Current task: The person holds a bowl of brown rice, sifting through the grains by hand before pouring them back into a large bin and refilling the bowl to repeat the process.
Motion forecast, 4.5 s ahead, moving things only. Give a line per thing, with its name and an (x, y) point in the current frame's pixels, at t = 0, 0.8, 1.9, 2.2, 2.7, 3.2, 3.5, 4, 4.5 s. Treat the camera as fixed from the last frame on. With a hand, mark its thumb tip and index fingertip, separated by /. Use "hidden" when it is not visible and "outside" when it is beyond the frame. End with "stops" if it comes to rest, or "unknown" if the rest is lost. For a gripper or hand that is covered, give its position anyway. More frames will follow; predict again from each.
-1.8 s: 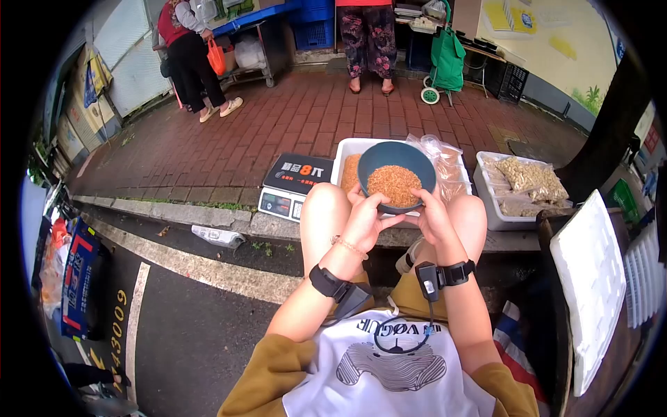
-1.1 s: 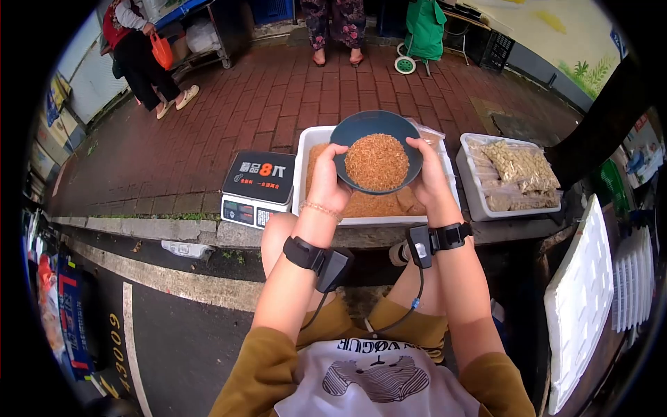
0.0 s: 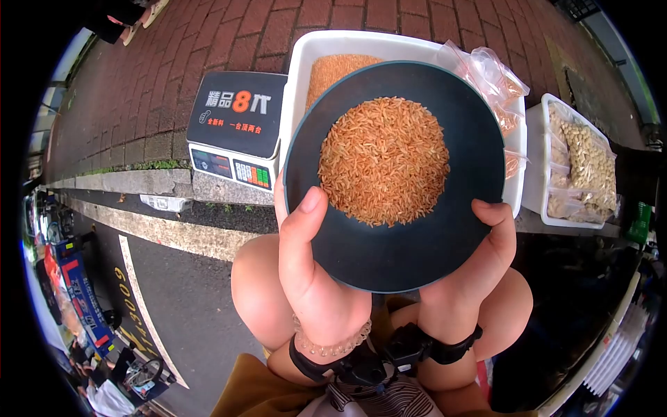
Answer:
dark teal bowl: (394, 175) (400, 175) (398, 188) (418, 187) (414, 179) (412, 176) stops
left hand: (292, 189)/(323, 146) (319, 202)/(332, 152) (313, 226)/(338, 172) (326, 228)/(347, 174) (329, 223)/(341, 162) (336, 203)/(356, 160) (333, 205)/(351, 161) (330, 203)/(348, 160) (345, 199)/(346, 158)
right hand: (484, 197)/(463, 159) (484, 203)/(466, 163) (489, 236)/(477, 184) (499, 235)/(488, 184) (496, 224)/(479, 174) (493, 213)/(479, 168) (492, 219)/(481, 165) (511, 204)/(484, 158) (515, 191)/(483, 149)

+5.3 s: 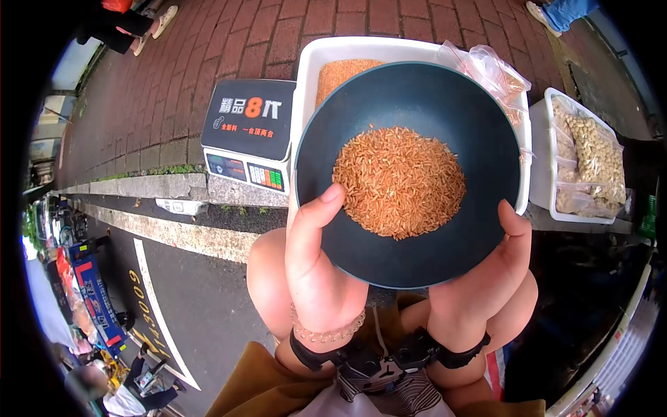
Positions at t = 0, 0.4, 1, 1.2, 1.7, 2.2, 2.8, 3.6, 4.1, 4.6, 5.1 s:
dark teal bowl: (407, 174) (412, 166) (417, 165) (417, 165) (413, 167) (380, 143) (394, 141) (396, 156) (389, 163) (383, 151) (389, 155)
left hand: (330, 191)/(341, 144) (330, 195)/(349, 146) (324, 193)/(343, 153) (325, 193)/(343, 153) (327, 194)/(342, 152) (345, 218)/(329, 171) (350, 214)/(328, 155) (329, 202)/(328, 143) (297, 201)/(304, 142) (299, 207)/(309, 150) (306, 216)/(310, 161)
right hand: (514, 202)/(485, 164) (515, 202)/(491, 157) (518, 202)/(494, 144) (518, 202)/(495, 145) (511, 194)/(489, 144) (464, 198)/(465, 142) (487, 205)/(479, 149) (477, 162)/(449, 139) (492, 168)/(458, 139) (447, 211)/(462, 153) (441, 220)/(463, 152)

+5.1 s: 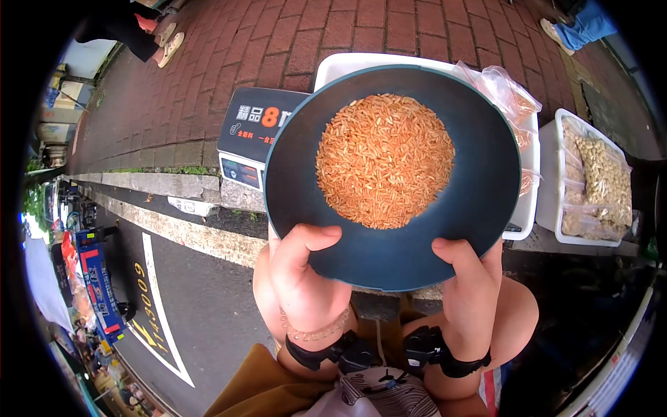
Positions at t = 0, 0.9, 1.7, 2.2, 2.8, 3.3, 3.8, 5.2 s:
dark teal bowl: (393, 177) (389, 178) (401, 199) (413, 210) (397, 202) (388, 185) (375, 176) (404, 199)
left hand: (313, 229)/(321, 179) (301, 223)/(319, 173) (315, 181)/(337, 139) (352, 190)/(370, 142) (317, 180)/(346, 142) (289, 189)/(319, 156) (271, 192)/(306, 153) (317, 182)/(352, 150)
right hand: (439, 240)/(465, 176) (438, 239)/(463, 177) (436, 243)/(415, 211) (406, 239)/(386, 196) (388, 248)/(385, 229) (390, 264)/(399, 246) (432, 254)/(439, 257) (488, 248)/(489, 195)

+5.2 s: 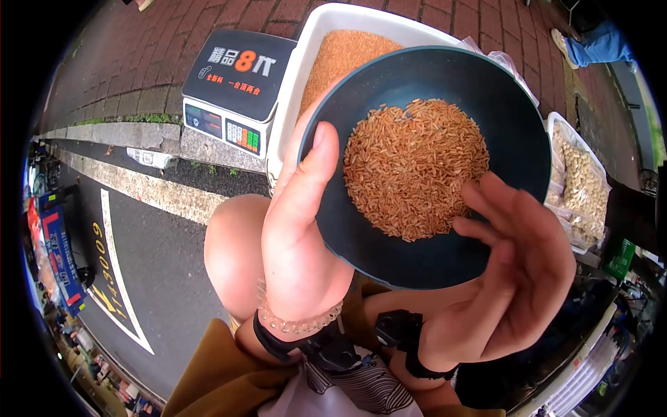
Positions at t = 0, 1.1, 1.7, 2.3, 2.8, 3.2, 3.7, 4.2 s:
dark teal bowl: (425, 167) (427, 172) (436, 176) (428, 170) (434, 168) (434, 157) (431, 155) (458, 186)
left hand: (308, 124)/(359, 91) (313, 126)/(369, 88) (326, 131)/(382, 97) (316, 129)/(375, 92) (327, 128)/(378, 97) (297, 130)/(357, 93) (283, 137)/(347, 95) (378, 146)/(384, 103)
right hand: (519, 246)/(533, 185) (471, 249)/(437, 236) (501, 231)/(476, 189) (501, 219)/(524, 157) (501, 236)/(496, 182) (541, 268)/(553, 250) (534, 231)/(574, 227) (431, 201)/(458, 142)

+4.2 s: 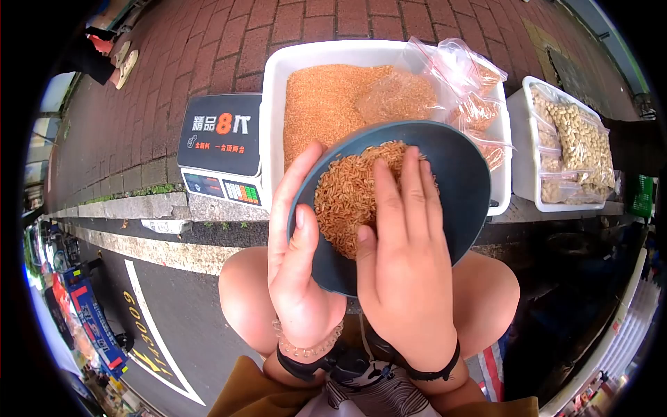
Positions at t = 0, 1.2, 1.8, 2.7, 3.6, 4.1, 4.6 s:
dark teal bowl: (390, 206) (394, 189) (435, 187) (416, 175) (394, 167) (405, 171) (416, 180)
left hand: (293, 202)/(310, 153) (298, 243)/(329, 181) (381, 221)/(354, 175) (352, 216)/(353, 177) (325, 216)/(345, 193) (330, 205)/(351, 178) (339, 204)/(363, 174)
right hand: (380, 223)/(389, 162) (496, 222)/(526, 156) (416, 219)/(422, 160) (398, 250)/(379, 203) (376, 261)/(367, 223) (425, 245)/(417, 232) (494, 236)/(472, 205)

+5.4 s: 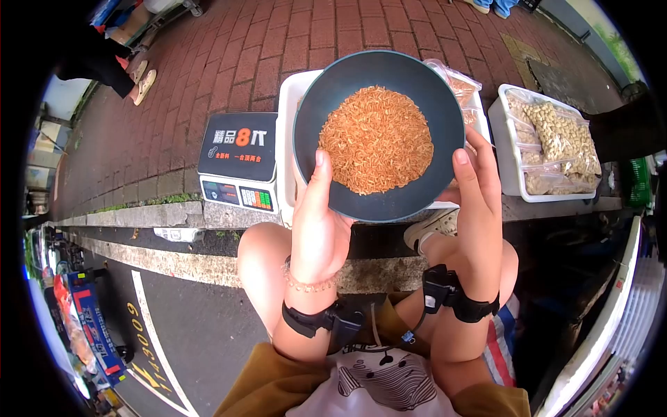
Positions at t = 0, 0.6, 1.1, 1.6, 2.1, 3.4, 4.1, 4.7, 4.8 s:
dark teal bowl: (378, 137) (434, 100) (467, 72) (432, 67) (427, 72) (345, 124) (345, 151) (366, 151) (372, 141)
open clear plastic bag of rice: (390, 120) (390, 120) (405, 110) (398, 112) (399, 107) (371, 103) stops
left hand: (315, 147)/(338, 128) (351, 94)/(360, 102) (388, 91)/(387, 88) (382, 71)/(382, 74) (367, 68)/(374, 71) (262, 68)/(284, 61) (236, 77)/(254, 65) (226, 74)/(244, 63) (232, 75)/(250, 64)
right hand: (459, 147)/(454, 122) (446, 138)/(441, 110) (476, 93)/(485, 81) (455, 84)/(464, 56) (451, 90)/(452, 55) (352, 127)/(332, 108) (362, 158)/(357, 127) (377, 175)/(383, 149) (382, 168)/(386, 144)

